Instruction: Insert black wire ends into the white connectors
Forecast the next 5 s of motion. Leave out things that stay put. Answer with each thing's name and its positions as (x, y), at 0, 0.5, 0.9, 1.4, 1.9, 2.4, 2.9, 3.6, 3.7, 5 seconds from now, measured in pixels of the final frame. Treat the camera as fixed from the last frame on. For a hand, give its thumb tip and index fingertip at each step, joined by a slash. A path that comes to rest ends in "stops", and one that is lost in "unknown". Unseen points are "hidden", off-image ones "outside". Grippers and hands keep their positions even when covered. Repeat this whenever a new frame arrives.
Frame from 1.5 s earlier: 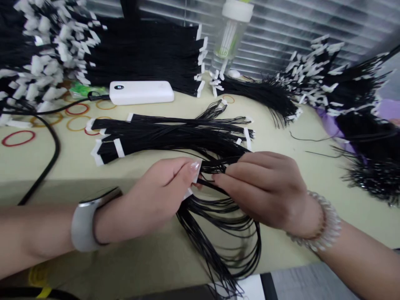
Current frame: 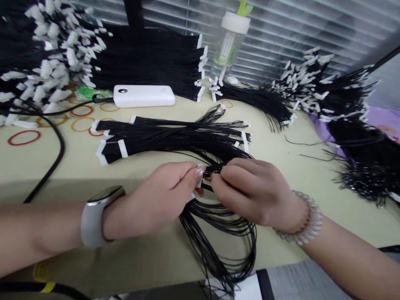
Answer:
looped bundle of black wires: (219, 223) (218, 208) (213, 221) (219, 206) (223, 207) (221, 209) (221, 208) (220, 209) (220, 210) (222, 217)
small white connector: (199, 177) (193, 160) (194, 158) (195, 160) (197, 163) (197, 163) (197, 164) (198, 164) (198, 164) (201, 171)
left hand: (205, 168)/(191, 189) (199, 152)/(191, 177) (200, 151)/(192, 175) (201, 155)/(193, 177) (201, 159)/(192, 181) (201, 158)/(190, 181) (200, 158)/(192, 180) (201, 159)/(192, 181) (201, 159)/(193, 181) (203, 166)/(190, 186)
right hand: (218, 183)/(218, 187) (234, 177)/(256, 179) (204, 204)/(222, 222) (236, 187)/(237, 193) (318, 103)/(318, 77) (231, 173)/(231, 179) (227, 168)/(232, 179) (227, 169)/(235, 181) (228, 168)/(237, 181) (216, 179)/(214, 183)

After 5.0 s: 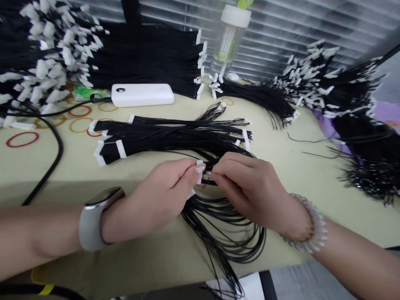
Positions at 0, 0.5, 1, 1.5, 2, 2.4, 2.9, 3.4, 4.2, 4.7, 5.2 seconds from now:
looped bundle of black wires: (222, 219) (223, 207) (214, 222) (212, 221) (213, 226) (211, 224) (223, 207) (225, 211) (222, 216) (221, 217) (224, 223)
small white connector: (199, 172) (192, 160) (192, 157) (192, 157) (194, 159) (194, 160) (194, 161) (196, 163) (196, 164) (196, 165) (200, 174)
left hand: (202, 167)/(188, 187) (197, 154)/(189, 180) (198, 151)/(189, 177) (198, 150)/(188, 177) (198, 153)/(188, 178) (200, 154)/(189, 178) (201, 154)/(190, 179) (200, 157)/(191, 183) (201, 156)/(187, 183) (202, 157)/(190, 184) (206, 165)/(191, 190)
right hand: (216, 180)/(214, 183) (233, 180)/(251, 165) (221, 210)/(226, 213) (209, 208)/(220, 225) (206, 214)/(214, 231) (208, 211)/(214, 223) (267, 141)/(261, 141) (257, 150)/(254, 128) (225, 178)/(218, 179) (228, 179)/(222, 182) (224, 183)/(219, 189)

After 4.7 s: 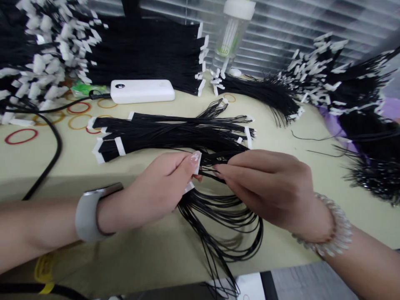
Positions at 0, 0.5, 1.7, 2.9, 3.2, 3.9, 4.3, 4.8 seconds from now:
looped bundle of black wires: (222, 217) (225, 224) (214, 225) (226, 208) (224, 208) (224, 214) stops
small white connector: (197, 163) (201, 172) (194, 156) (196, 161) (197, 161) (198, 164) stops
left hand: (203, 155)/(190, 182) (207, 163)/(192, 189) (199, 148)/(189, 174) (202, 155)/(192, 179) (202, 156)/(192, 180) (203, 155)/(190, 181) stops
right hand: (230, 178)/(223, 181) (226, 182)/(221, 188) (206, 213)/(228, 230) (336, 87)/(324, 72) (251, 156)/(256, 164) (226, 174)/(236, 186) (226, 172)/(239, 184) (225, 176)/(242, 188)

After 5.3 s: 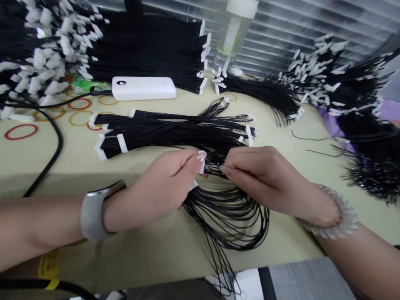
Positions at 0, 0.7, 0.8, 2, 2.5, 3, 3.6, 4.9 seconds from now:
looped bundle of black wires: (226, 212) (225, 217) (226, 218) (225, 204) (219, 223) (230, 206) (229, 208) (224, 219)
small white connector: (202, 163) (202, 166) (203, 168) (198, 157) (198, 155) (199, 158) (202, 161) (204, 169)
right hand: (226, 172)/(245, 184) (218, 179)/(221, 188) (219, 176)/(220, 186) (238, 234)/(274, 247) (215, 212)/(226, 229) (322, 103)/(318, 84) (249, 162)/(242, 158) (229, 187)/(234, 194)

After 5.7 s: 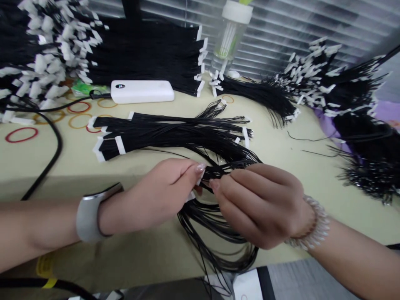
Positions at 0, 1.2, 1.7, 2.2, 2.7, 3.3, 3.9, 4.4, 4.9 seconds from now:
looped bundle of black wires: (217, 223) (212, 222) (210, 223) (210, 222) (211, 222) (210, 224) (221, 205) (222, 206) (220, 209)
small white connector: (200, 175) (193, 153) (193, 155) (194, 156) (194, 156) (195, 157) (194, 157) (195, 160) (195, 161)
left hand: (206, 163)/(190, 187) (198, 147)/(185, 173) (197, 147)/(186, 173) (198, 148)/(187, 173) (199, 150)/(188, 173) (199, 151)/(188, 174) (201, 152)/(190, 176) (200, 155)/(191, 178) (199, 155)/(188, 179)
right hand: (219, 201)/(223, 201) (204, 212)/(225, 231) (203, 207)/(222, 224) (198, 205)/(218, 223) (195, 209)/(213, 227) (203, 213)/(210, 225) (251, 154)/(245, 152) (287, 114)/(283, 100) (225, 169)/(225, 176)

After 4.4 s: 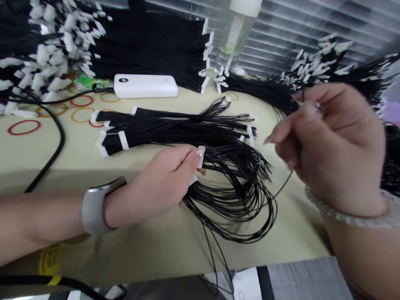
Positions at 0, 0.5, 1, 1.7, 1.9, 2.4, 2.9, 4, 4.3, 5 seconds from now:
looped bundle of black wires: (229, 204) (227, 207) (226, 208) (225, 214) (225, 212) (228, 208) (227, 212) (219, 219) (220, 217) (232, 202)
right hand: (300, 111)/(296, 97) (232, 167)/(232, 174) (228, 167)/(231, 177) (224, 176)/(221, 181) (223, 170)/(223, 175) (230, 170)/(233, 165) (235, 170)/(237, 172) (214, 208)/(225, 224) (216, 204)/(228, 222) unknown

